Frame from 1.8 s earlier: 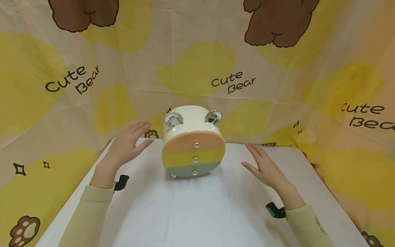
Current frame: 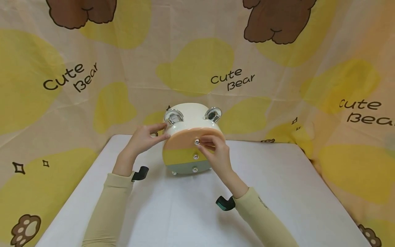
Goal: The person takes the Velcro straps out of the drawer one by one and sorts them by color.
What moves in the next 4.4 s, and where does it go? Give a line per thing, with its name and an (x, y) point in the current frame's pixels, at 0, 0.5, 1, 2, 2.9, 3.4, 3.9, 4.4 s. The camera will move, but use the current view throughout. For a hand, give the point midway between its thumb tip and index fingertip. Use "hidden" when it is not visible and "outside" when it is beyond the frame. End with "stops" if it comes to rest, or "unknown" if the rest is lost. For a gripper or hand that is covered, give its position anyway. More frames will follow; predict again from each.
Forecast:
orange drawer with silver knob: (194, 139) (194, 138) (194, 138) (195, 141) (198, 147) (199, 152) (200, 156) (200, 159)
right hand: (197, 143) (195, 143) (194, 143) (196, 146) (199, 155) (201, 160) (202, 165) (203, 170)

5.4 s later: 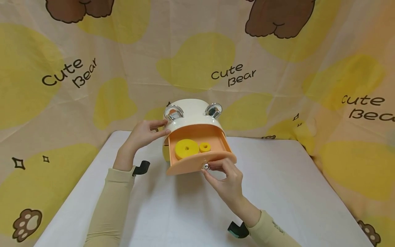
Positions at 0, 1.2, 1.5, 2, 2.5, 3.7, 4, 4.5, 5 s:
small yellow Velcro roll: (205, 147) (205, 147) (205, 147) (205, 147) (205, 147) (197, 147) (204, 143) (220, 138) (233, 139)
right hand: (204, 169) (228, 147) (226, 139) (212, 140) (201, 144) (201, 147) (207, 144) (221, 139) (233, 140)

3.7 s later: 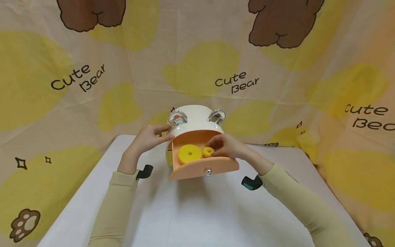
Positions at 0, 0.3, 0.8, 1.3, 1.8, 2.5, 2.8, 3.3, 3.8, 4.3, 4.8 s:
small yellow Velcro roll: (208, 151) (215, 147) (229, 143) (241, 144) (248, 148) (249, 153) (249, 157) (248, 160) (249, 162) stops
right hand: (206, 152) (212, 149) (226, 144) (237, 145) (244, 148) (247, 154) (246, 157) (245, 160) (247, 161) stops

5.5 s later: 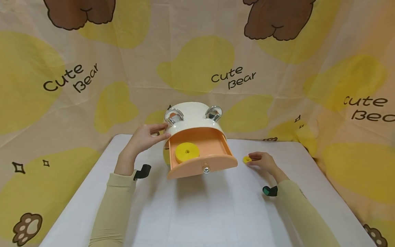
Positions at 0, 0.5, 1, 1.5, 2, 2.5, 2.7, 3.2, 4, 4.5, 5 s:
right hand: (246, 159) (253, 155) (255, 150) (254, 144) (247, 140) (231, 139) (222, 138) (203, 140) (188, 145) (186, 150) (184, 152)

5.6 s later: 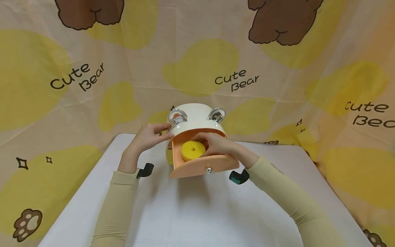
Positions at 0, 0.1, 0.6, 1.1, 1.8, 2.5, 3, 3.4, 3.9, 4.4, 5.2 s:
large yellow Velcro roll: (193, 150) (195, 149) (203, 144) (213, 142) (229, 139) (247, 141) (255, 145) (260, 148) (266, 153) (266, 158) (265, 162)
right hand: (191, 151) (192, 150) (201, 146) (211, 142) (227, 141) (244, 142) (251, 146) (257, 149) (263, 153) (265, 158) (263, 162)

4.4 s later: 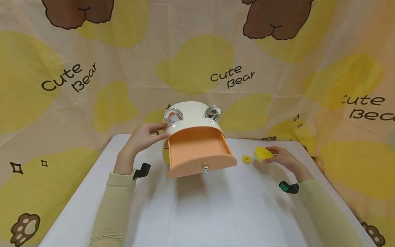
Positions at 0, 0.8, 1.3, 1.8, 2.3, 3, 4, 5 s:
right hand: (262, 155) (261, 159) (260, 159) (259, 160) (259, 159) (260, 160) (259, 154) (242, 159)

